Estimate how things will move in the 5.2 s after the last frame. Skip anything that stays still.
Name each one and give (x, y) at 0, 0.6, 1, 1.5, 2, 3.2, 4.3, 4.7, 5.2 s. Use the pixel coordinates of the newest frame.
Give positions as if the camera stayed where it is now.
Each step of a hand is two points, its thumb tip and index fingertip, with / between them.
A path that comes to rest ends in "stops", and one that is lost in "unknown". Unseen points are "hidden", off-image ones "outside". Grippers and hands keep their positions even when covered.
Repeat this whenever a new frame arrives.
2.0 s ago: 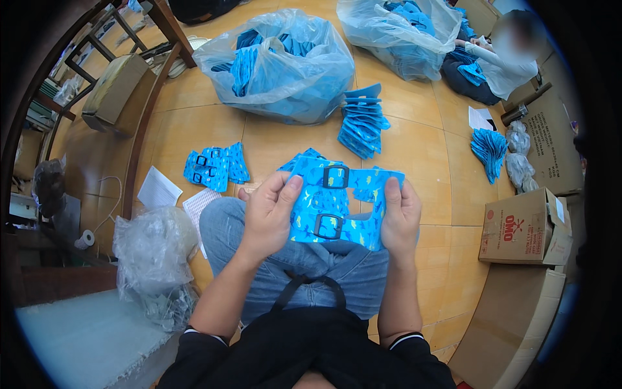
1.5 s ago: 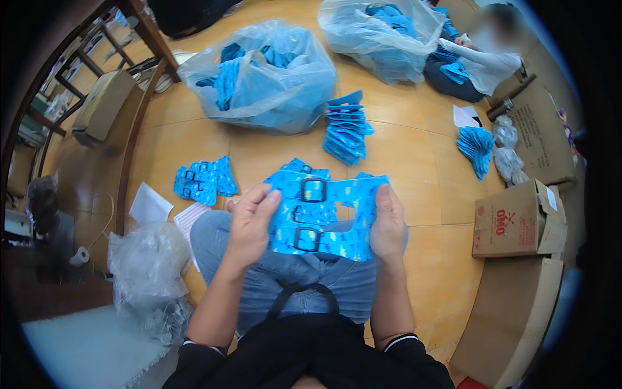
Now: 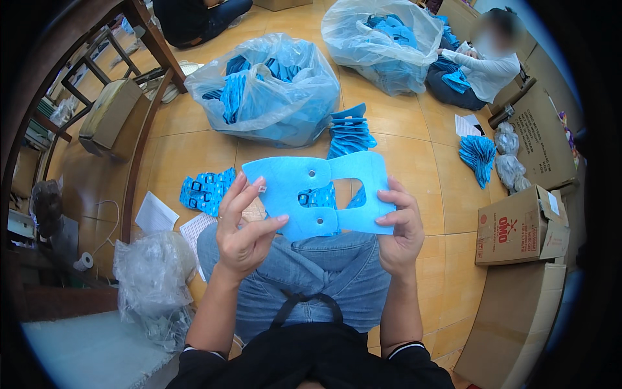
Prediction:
blue patterned sandal upper with two buckles: (321, 195) (389, 205) (430, 199) (407, 181) (397, 169) (380, 212) stops
blue patterned sandal upper with two buckles: hidden hidden hidden hidden (302, 213) (310, 210) (312, 224) (315, 254) (310, 241)
left hand: (275, 221)/(284, 219) (288, 213)/(292, 211) (293, 206)/(299, 207) (361, 205)/(355, 197) (367, 208)/(356, 185) (297, 204)/(284, 199) (262, 195)/(271, 191) (280, 220)/(285, 213) (264, 210)/(270, 208)
right hand: (370, 220)/(379, 223) (372, 208)/(372, 204) (366, 212)/(363, 210) (393, 197)/(398, 194) (384, 202)/(395, 194) (320, 217)/(333, 198) (362, 214)/(371, 177) (330, 240)/(326, 221) (345, 221)/(344, 196)

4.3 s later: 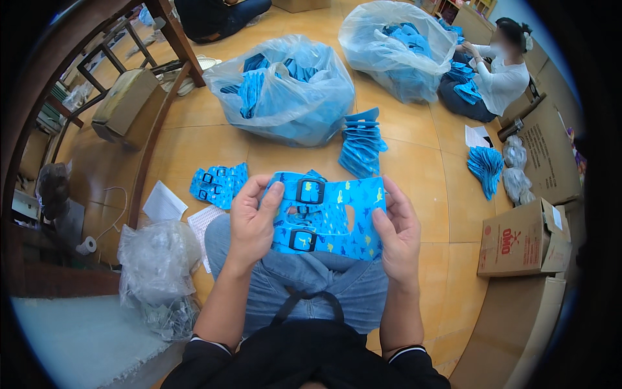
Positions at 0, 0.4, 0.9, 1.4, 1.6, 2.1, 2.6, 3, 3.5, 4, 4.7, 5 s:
blue patterned sandal upper with two buckles: (324, 217) (326, 247) (322, 234) (325, 241) (333, 231) (324, 215) (343, 200) (343, 200) (351, 199) (364, 192) (389, 205) (392, 205)
left hand: (277, 186)/(286, 183) (293, 211)/(298, 205) (278, 201)/(283, 199) (285, 198)/(288, 205) (294, 198)/(296, 204) (275, 190)/(280, 197) (282, 198)/(289, 206) (274, 197)/(280, 204) (274, 198)/(281, 202) (301, 194)/(308, 196) (360, 219)/(356, 216) (342, 216)/(339, 207)
right hand: (372, 211)/(383, 176) (340, 234)/(337, 216) (355, 218)/(355, 194) (370, 202)/(368, 202) (376, 197)/(375, 194) (371, 193)/(370, 189) (391, 183)/(389, 179) (397, 182)/(381, 177) (410, 183)/(381, 175) (400, 200)/(397, 182) (406, 208)/(409, 203) (409, 203)/(415, 198)

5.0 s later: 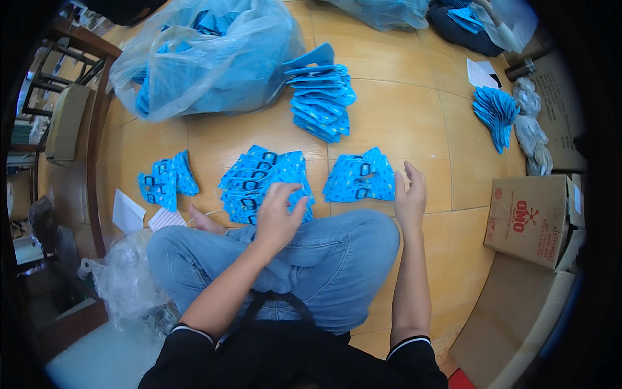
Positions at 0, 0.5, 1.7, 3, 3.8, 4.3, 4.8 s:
blue patterned sandal upper with two buckles: (264, 197) (267, 197) (221, 297) (235, 266) (249, 284) (246, 282) (206, 263)
left hand: (302, 201)/(296, 189) (212, 231)/(209, 220) (164, 255)/(181, 247) (137, 231)/(198, 229) (188, 238)/(213, 245) (177, 233)/(212, 241) (157, 242)/(185, 236)
right hand: (395, 172)/(404, 163) (285, 200)/(291, 172) (287, 252)/(271, 253) (305, 237)/(285, 220) (309, 235)/(307, 236) (306, 227)/(305, 217) (228, 288)/(229, 266)

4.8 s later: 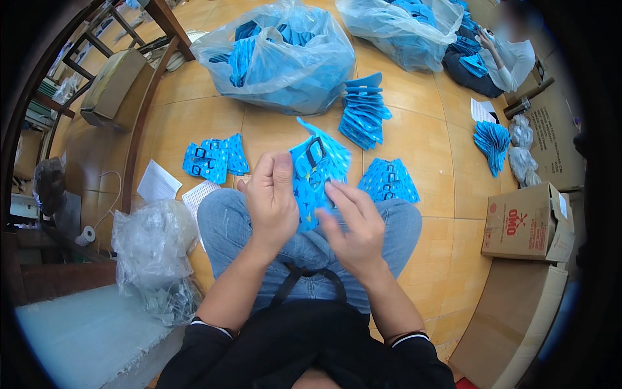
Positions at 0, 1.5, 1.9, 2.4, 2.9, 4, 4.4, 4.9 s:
blue patterned sandal upper with two buckles: (317, 177) (335, 187) (336, 194) (334, 189) (340, 191) (345, 172) (346, 170) (344, 162)
left hand: (279, 154)/(293, 162) (295, 169)/(298, 181) (293, 165)/(294, 172) (285, 155)/(287, 169) (294, 156)/(295, 163) (310, 214)/(289, 156) (310, 212)/(286, 157) (306, 203)/(279, 149)
right hand: (316, 213)/(330, 187) (371, 179)/(372, 176) (375, 172)/(366, 168) (379, 172)/(382, 182) (387, 174)/(383, 181) (395, 173)/(388, 164) (414, 170)/(393, 161) (445, 174)/(399, 156)

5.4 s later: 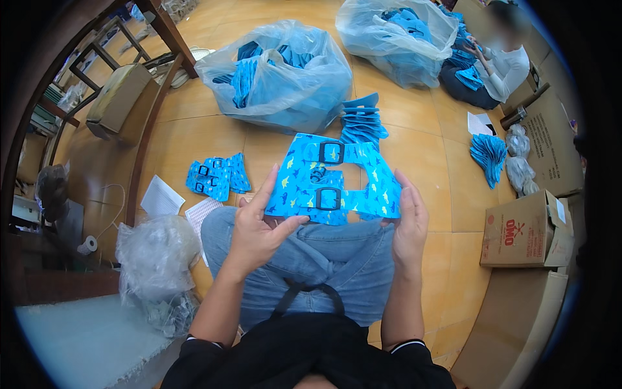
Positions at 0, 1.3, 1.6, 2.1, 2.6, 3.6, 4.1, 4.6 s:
blue patterned sandal upper with two buckles: (335, 179) (359, 183) (392, 198) (384, 198) hidden hidden hidden hidden
stack of blue patterned sandal uppers: (416, 210) (416, 210) (416, 210) (416, 172) (424, 167) (455, 204) (440, 224) (483, 222)
left hand: (304, 220)/(277, 167) (329, 205)/(321, 177) (375, 198)/(369, 189) (373, 208)/(367, 192) (374, 208)/(377, 194) (354, 199)/(367, 186) (353, 203)/(346, 145) (339, 163)/(337, 134)
right hand: (409, 188)/(394, 173) (402, 189)/(402, 177) (412, 202)/(417, 196) (393, 204)/(406, 191) (400, 204)/(415, 193) (406, 152)/(434, 132) (405, 163)/(428, 151) (412, 194)/(401, 172)

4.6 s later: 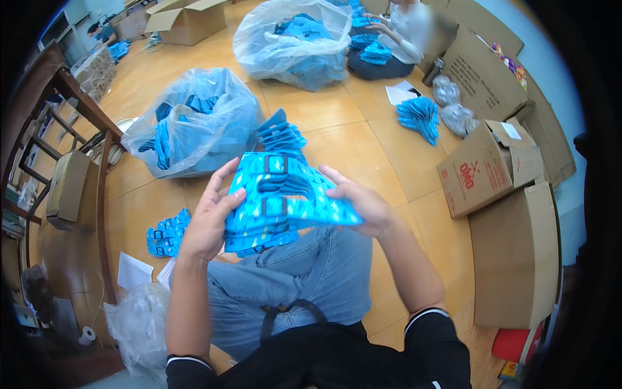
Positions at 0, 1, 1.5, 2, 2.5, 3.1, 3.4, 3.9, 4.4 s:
stack of blue patterned sandal uppers: (287, 196) (319, 149) (317, 189) (288, 207) stops
blue patterned sandal upper with two buckles: hidden hidden (256, 228) (260, 231) (233, 191) (214, 193) (210, 195) (224, 210) (219, 198)
left hand: (245, 189)/(242, 164) (285, 174)/(286, 166) (291, 210)/(285, 202) (247, 244)/(239, 238) (213, 215)/(205, 203) (196, 208)/(188, 198) (189, 204)/(181, 194) (185, 208)/(194, 203) (185, 209)/(198, 205)
right hand: (329, 188)/(318, 172) (361, 181)/(349, 175) (356, 194)/(359, 186) (277, 230)/(281, 211) (290, 181)/(290, 174) (289, 178)/(291, 169) (285, 180)/(287, 167) (284, 168)/(277, 155) (288, 180)/(271, 173)

